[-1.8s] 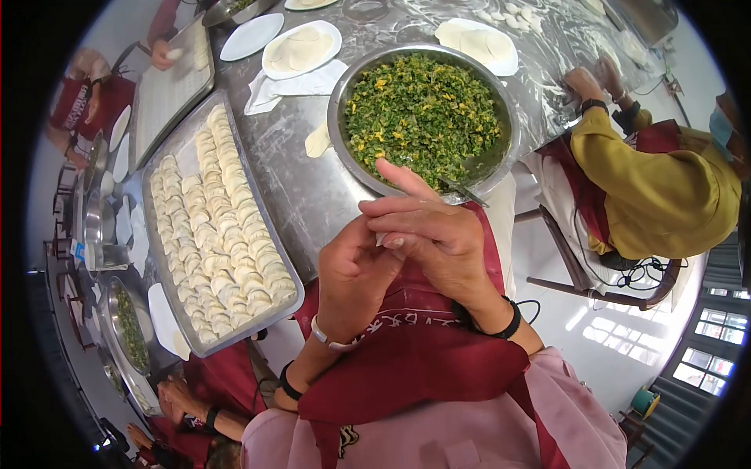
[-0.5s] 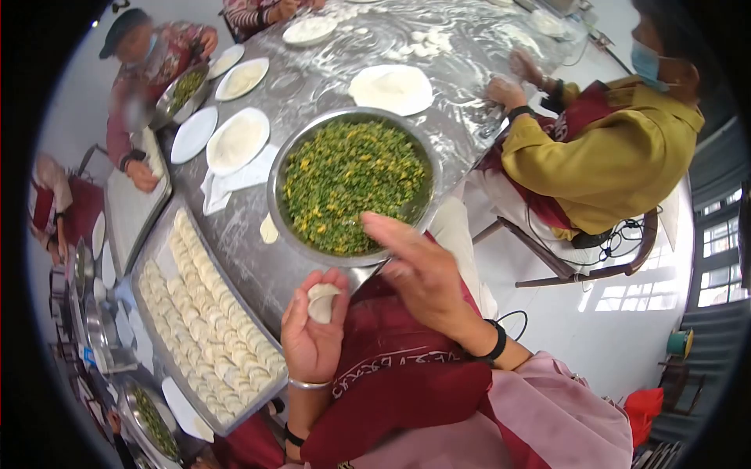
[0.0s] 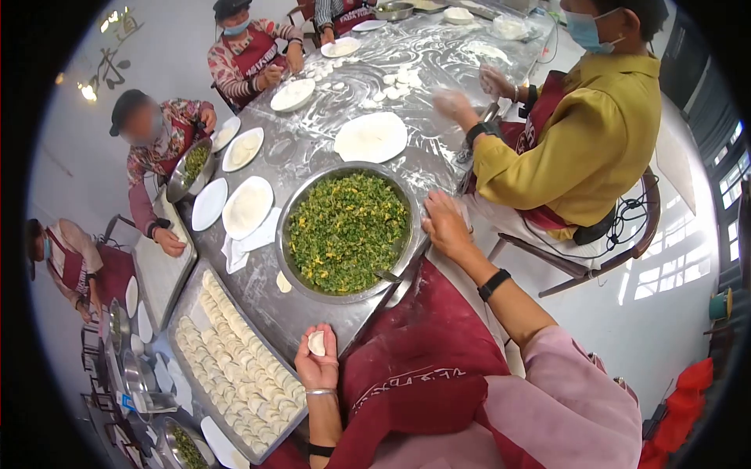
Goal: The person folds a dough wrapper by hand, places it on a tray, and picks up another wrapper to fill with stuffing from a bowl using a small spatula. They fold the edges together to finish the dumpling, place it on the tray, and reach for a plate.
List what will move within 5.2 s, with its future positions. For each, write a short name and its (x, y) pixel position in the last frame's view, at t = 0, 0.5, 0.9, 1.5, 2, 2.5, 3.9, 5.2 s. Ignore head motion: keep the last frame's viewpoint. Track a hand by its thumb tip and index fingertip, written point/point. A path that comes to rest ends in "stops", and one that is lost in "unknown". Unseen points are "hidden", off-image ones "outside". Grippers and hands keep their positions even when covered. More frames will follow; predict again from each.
folded dumpling: (317, 342) (321, 343) (326, 343) (325, 342) (322, 332) (321, 329) (300, 386) (318, 399)
left hand: (301, 335)/(309, 329) (307, 337)/(315, 329) (312, 337)/(322, 328) (312, 336)/(321, 327) (303, 326)/(316, 323) (305, 324)/(316, 318) (282, 392)/(287, 364) (286, 396)/(303, 371)
right hand: (425, 219)/(428, 200) (411, 203)/(417, 177) (408, 204)/(411, 176) (405, 174)/(419, 151) (403, 176)/(408, 152) (404, 179)/(401, 153) (297, 373)/(292, 371) (323, 392)/(316, 390)

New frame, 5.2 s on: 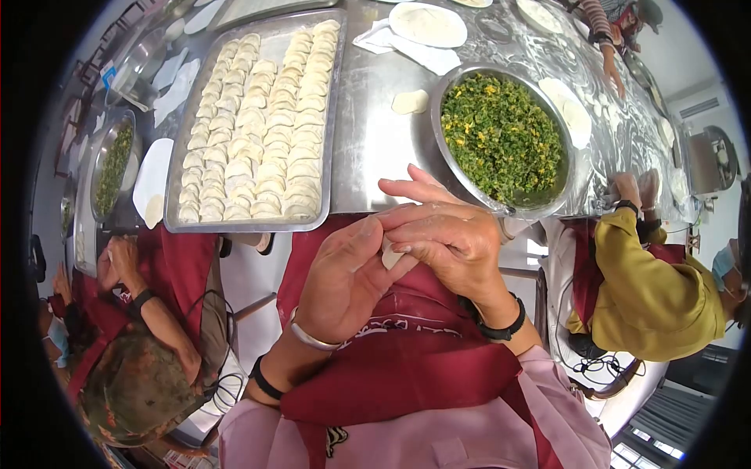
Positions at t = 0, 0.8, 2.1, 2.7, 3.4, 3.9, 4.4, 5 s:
folded dumpling: (392, 253) (399, 225) (406, 270) (384, 255) (388, 245) (285, 146) (258, 35) (304, 27)
left hand: (365, 214)/(413, 208) (401, 233)/(405, 199) (401, 258)/(409, 240) (402, 270)/(394, 222) (359, 232)/(400, 208) (285, 150)/(293, 128) (260, 37)/(260, 29) (303, 28)/(303, 21)
right hand: (400, 249)/(394, 239) (406, 227)/(401, 210) (395, 252)/(392, 238) (392, 261)/(384, 242) (383, 247)/(396, 187) (404, 181)/(403, 165) (406, 172)/(400, 162) (407, 161)/(402, 151)

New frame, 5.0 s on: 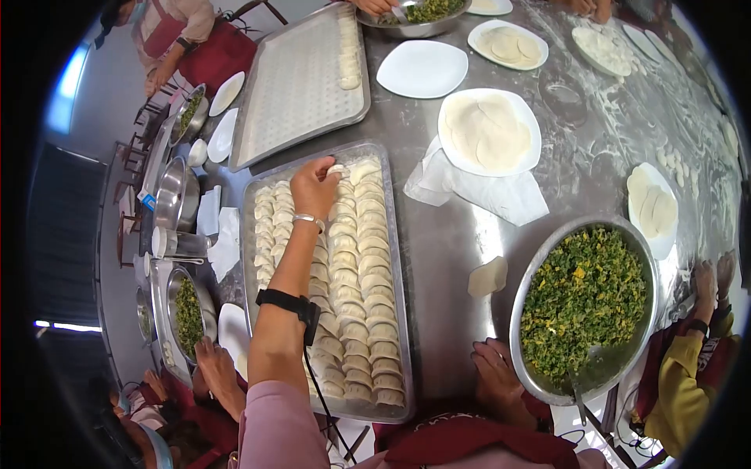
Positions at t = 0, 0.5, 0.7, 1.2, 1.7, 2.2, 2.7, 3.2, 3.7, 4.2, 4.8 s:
small flat piece of dough: (487, 277) (487, 277) (487, 277) (478, 301) (516, 363) (567, 455) hidden hidden hidden hidden hidden
white rounded square plate: (489, 132) (489, 132) (489, 132) (489, 132) (489, 132) (489, 132) (489, 132) (489, 132) (489, 132) (490, 132) (479, 167)
stack of dough wrappers: (487, 132) (487, 132) (487, 132) (487, 132) (487, 132) (487, 132) (487, 132) (487, 132) (487, 132) (486, 132) (477, 164)
left hand: (336, 174)/(333, 162) (361, 177)/(363, 167) (477, 273)/(480, 255) (473, 302)/(473, 304) (453, 438)/(454, 423) (469, 410)/(470, 398) (471, 376)/(471, 365) (473, 313)/(470, 296) (474, 222)/(473, 211) (482, 358)/(477, 335) (480, 368)/(474, 347)
right hand: (484, 364)/(478, 359) (489, 367)/(480, 357) (486, 373)/(477, 357) (474, 366)/(484, 345) (453, 436)/(443, 410) (579, 461)/(552, 450) (718, 216)/(706, 212) (685, 196)/(678, 195) (676, 164)/(675, 169) (522, 111)/(526, 115) (531, 151)/(535, 151)

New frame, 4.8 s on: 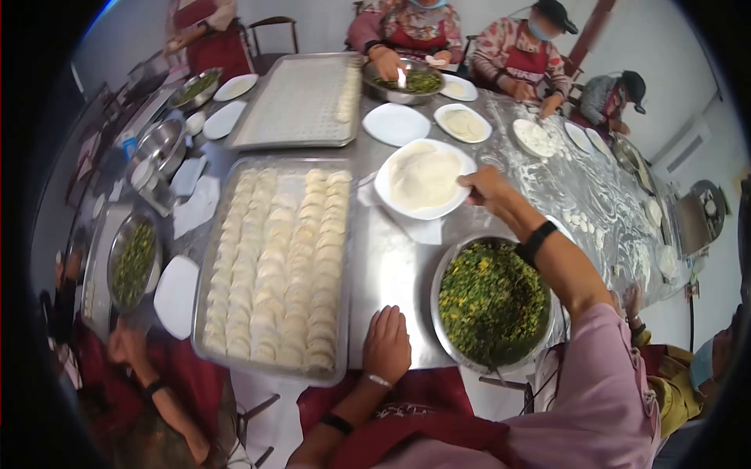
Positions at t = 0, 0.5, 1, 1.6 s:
white rounded square plate: (425, 179) (336, 308) (190, 293) (189, 281)
stack of dough wrappers: (424, 177) (336, 308) (188, 287) (176, 287)
left hand: (407, 335)/(402, 314) (332, 371)/(336, 360) (189, 297)/(168, 276) (185, 284)/(173, 273)
right hand: (458, 181)/(461, 182) (408, 275)/(408, 277) (207, 285)/(212, 289) (196, 259)/(208, 265)

